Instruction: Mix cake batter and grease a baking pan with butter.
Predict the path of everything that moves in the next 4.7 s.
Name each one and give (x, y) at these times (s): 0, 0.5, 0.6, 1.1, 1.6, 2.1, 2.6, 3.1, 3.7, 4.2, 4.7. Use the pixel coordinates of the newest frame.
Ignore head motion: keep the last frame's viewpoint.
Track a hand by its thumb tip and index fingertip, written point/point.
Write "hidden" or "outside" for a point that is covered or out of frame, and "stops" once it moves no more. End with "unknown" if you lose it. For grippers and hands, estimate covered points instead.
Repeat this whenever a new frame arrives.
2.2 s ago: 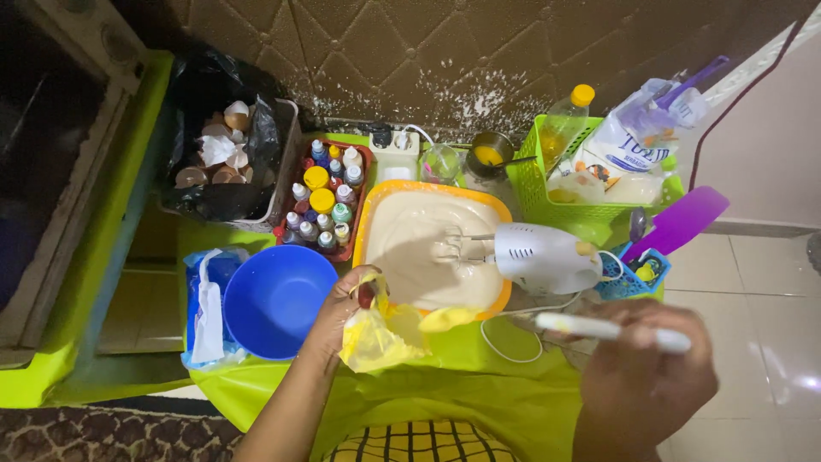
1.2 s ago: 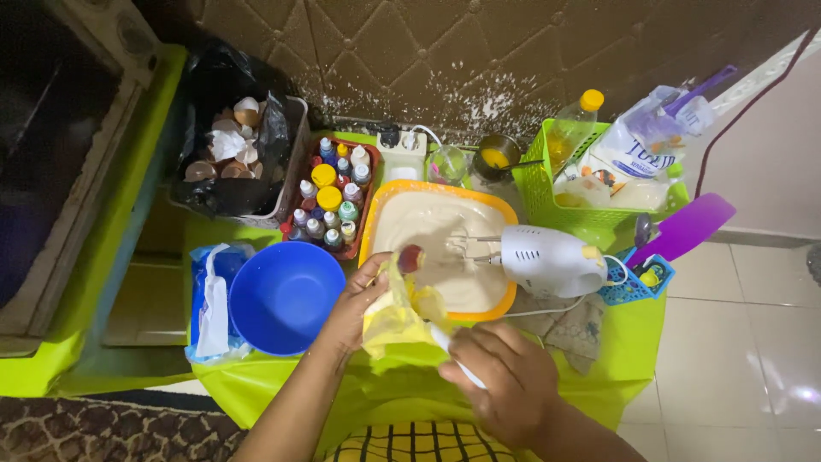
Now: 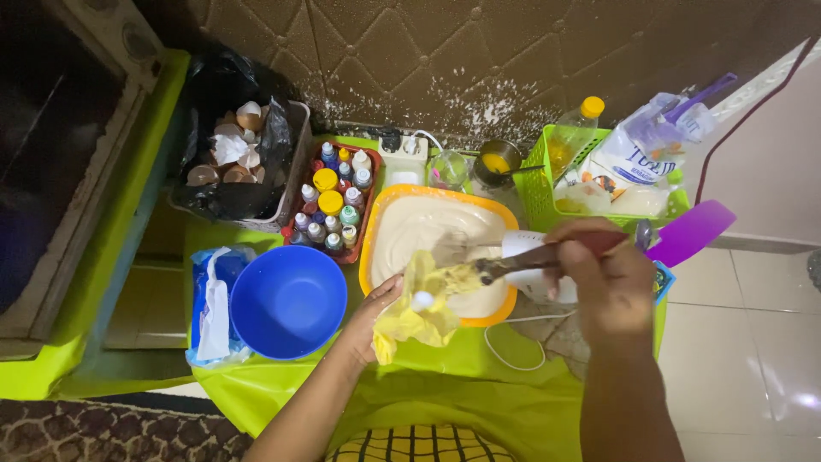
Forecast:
yellow butter packet: (413, 312) (407, 316) (411, 319) (410, 316) (414, 318) (410, 289) (511, 209) (620, 159) (600, 162) (566, 170) (576, 185)
white-handled spoon: (422, 302) (389, 331) (396, 337) (409, 328) (410, 339) (403, 277) (566, 191) (653, 143) hidden hidden (588, 208)
red-handled pastry brush: (520, 263) (597, 294) (599, 321) (507, 342) (563, 333) (609, 320) (560, 254) (639, 177) (696, 214) (683, 253) (676, 260)
left hand: (398, 284)/(412, 274) (394, 290)/(405, 271) (397, 293)/(409, 276) (394, 291)/(400, 281) (394, 293)/(407, 281) (379, 265)/(393, 262) (448, 200)/(459, 192) (589, 200)/(578, 159) (575, 172)/(582, 160) (537, 178)/(548, 165) (506, 194)/(522, 167)
right hand: (573, 239)/(556, 239) (671, 311)/(652, 289) (669, 348)/(654, 315) (528, 368)/(526, 344) (605, 353)/(599, 331) (660, 333)/(644, 319) (530, 268)/(536, 227) (611, 176)/(628, 198) (671, 204)/(691, 163) (678, 246)/(712, 228) (673, 257)/(712, 242)

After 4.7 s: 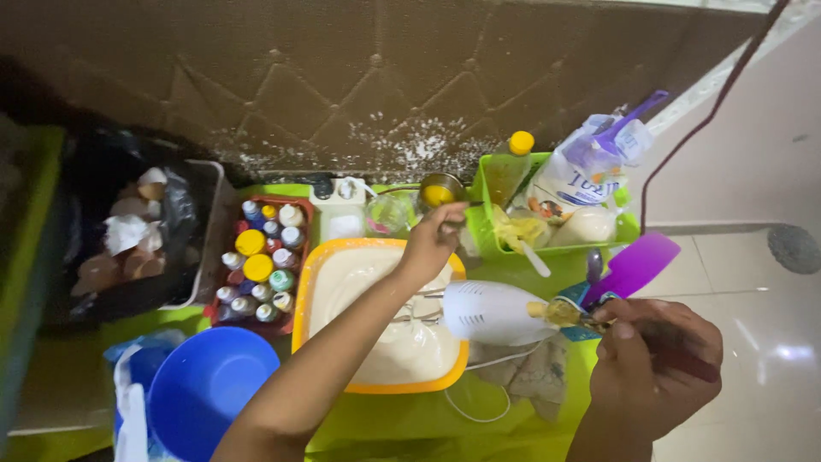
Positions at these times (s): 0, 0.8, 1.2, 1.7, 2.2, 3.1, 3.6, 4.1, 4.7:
red-handled pastry brush: (622, 334) (214, 220) hidden outside outside outside outside (401, 440) outside
metal ring cake pan: hidden hidden hidden hidden hidden (391, 330) (416, 361) (409, 370) (420, 380)
left hand: (452, 238)/(464, 208) outside unknown
right hand: (620, 328)/(657, 315) (169, 257)/(142, 228) unknown

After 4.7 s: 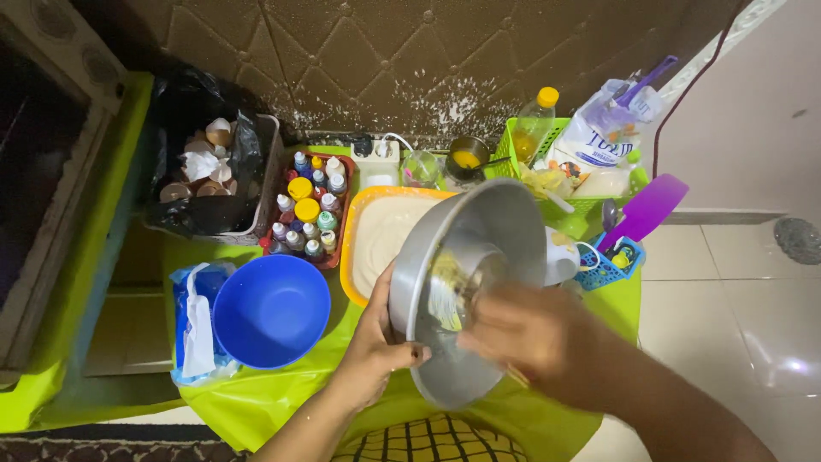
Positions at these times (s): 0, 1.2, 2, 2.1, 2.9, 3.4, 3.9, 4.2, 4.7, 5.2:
red-handled pastry brush: (472, 308) (464, 356) (483, 353) (518, 326) (513, 324) (464, 344) (570, 308) (518, 316) (520, 312) (486, 347)
metal ring cake pan: (468, 290) (437, 260) (434, 253) (420, 248) (408, 246) (425, 248) (438, 281) (451, 297) (448, 289) (456, 282)
left hand: (420, 359)/(412, 260) (377, 329)/(362, 254) (350, 330)/(354, 284) (337, 330)/(344, 285) (316, 326)/(336, 284) (331, 335)/(351, 290) (332, 380)/(331, 287) (369, 391)/(372, 271) (372, 377)/(366, 263) (378, 371)/(377, 257)
right hand: (482, 344)/(468, 337) (463, 390)/(463, 384) (488, 376)/(485, 367) (518, 353)/(520, 344) (511, 346)/(513, 341) (464, 362)/(461, 356) (568, 303)/(576, 307) (515, 336)/(519, 333) (510, 332)/(513, 328) (485, 393)/(488, 379)

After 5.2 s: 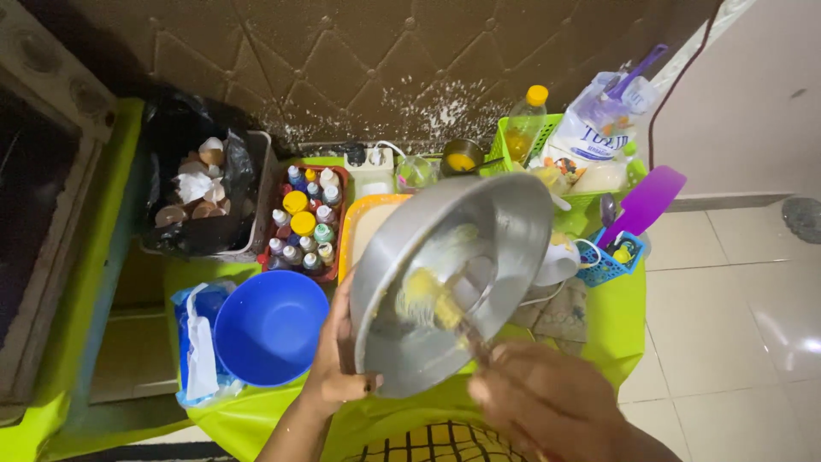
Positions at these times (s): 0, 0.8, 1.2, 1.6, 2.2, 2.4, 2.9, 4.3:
red-handled pastry brush: (480, 353) (541, 275) (460, 333) (551, 316) (550, 339) (512, 328) (490, 340) (432, 318)
metal ring cake pan: (452, 285) (448, 301) (456, 312) (423, 313) (390, 312) (387, 310) (370, 287) (426, 303)
left hand: (374, 382)/(369, 265) (356, 391)/(369, 273) (362, 391)/(380, 278) (311, 367)/(313, 345) (282, 361)/(297, 328) (274, 355)/(292, 316) (263, 336)/(287, 293) (338, 373)/(346, 268)
right hand: (481, 401)/(483, 387) (537, 275)/(544, 285) (462, 371)/(447, 356) (546, 328)/(550, 325) (542, 365)/(548, 354) (506, 353)/(507, 344) (490, 368)/(489, 357) (421, 321)/(414, 312)

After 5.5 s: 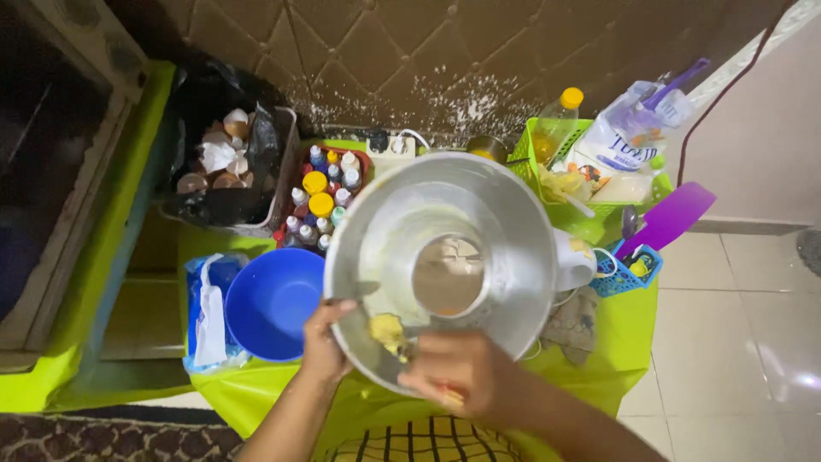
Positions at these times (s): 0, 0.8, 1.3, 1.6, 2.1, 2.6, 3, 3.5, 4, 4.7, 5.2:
red-handled pastry brush: (413, 359) (445, 353) (447, 328) (520, 285) (493, 267) (533, 291) (497, 270) (499, 272) (523, 272) (482, 293) (484, 297)
metal ring cake pan: (441, 272) (429, 264) (417, 251) (427, 278) (436, 310) (428, 311) (425, 307) (445, 311) (436, 296) (448, 302) (439, 291)
left hand: (350, 314)/(360, 278) (328, 318)/(344, 285) (331, 333)/(341, 298) (333, 348)/(339, 286) (326, 334)/(342, 294) (330, 339)/(340, 312) (315, 341)/(321, 319) (358, 364)/(375, 264) (353, 354)/(362, 255) (372, 353)/(377, 257) (366, 344)/(368, 253)
right hand: (405, 381)/(420, 384) (447, 376)/(441, 378) (454, 328)/(455, 337) (510, 283)/(512, 279) (519, 319)/(493, 294) (551, 318)/(534, 310) (500, 305)/(494, 285) (488, 286)/(482, 274) (515, 285)/(511, 275) (478, 307)/(478, 302) (485, 335)/(477, 332)

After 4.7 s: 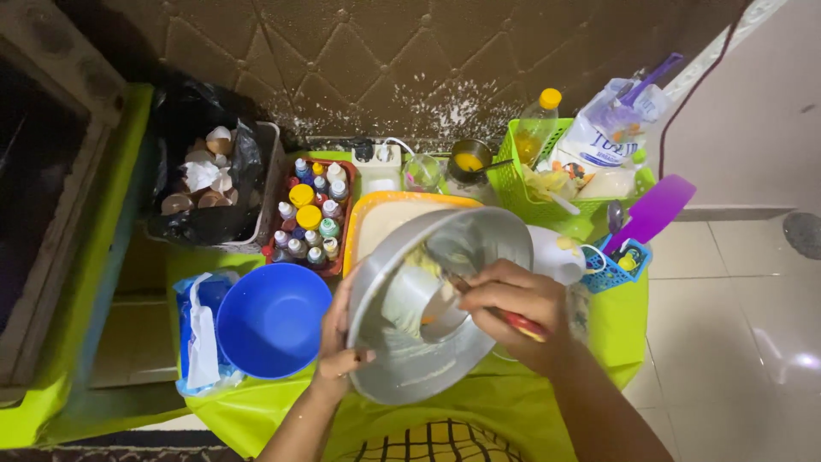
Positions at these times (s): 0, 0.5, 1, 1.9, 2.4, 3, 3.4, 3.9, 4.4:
red-handled pastry brush: (472, 294) (474, 298) (487, 262) (459, 308) (500, 292) (469, 321) (418, 347) (476, 319) (482, 314)
metal ring cake pan: (440, 304) (431, 294) (424, 295) (384, 239) (381, 237) (395, 240) (421, 244) (412, 251) (409, 249)
left hand: (367, 360)/(368, 263) (360, 351)/(359, 259) (317, 333)/(325, 325) (310, 315)/(306, 284) (290, 311)/(294, 306) (319, 325)/(322, 313) (349, 343)/(321, 265) (357, 347)/(320, 250) (361, 349)/(307, 246)
right hand: (470, 308)/(469, 303) (477, 335)/(468, 333) (499, 294)/(482, 284) (451, 322)/(446, 320) (497, 312)/(494, 302) (467, 336)/(462, 330) (415, 365)/(415, 360) (464, 320)/(459, 316) (488, 310)/(493, 308)

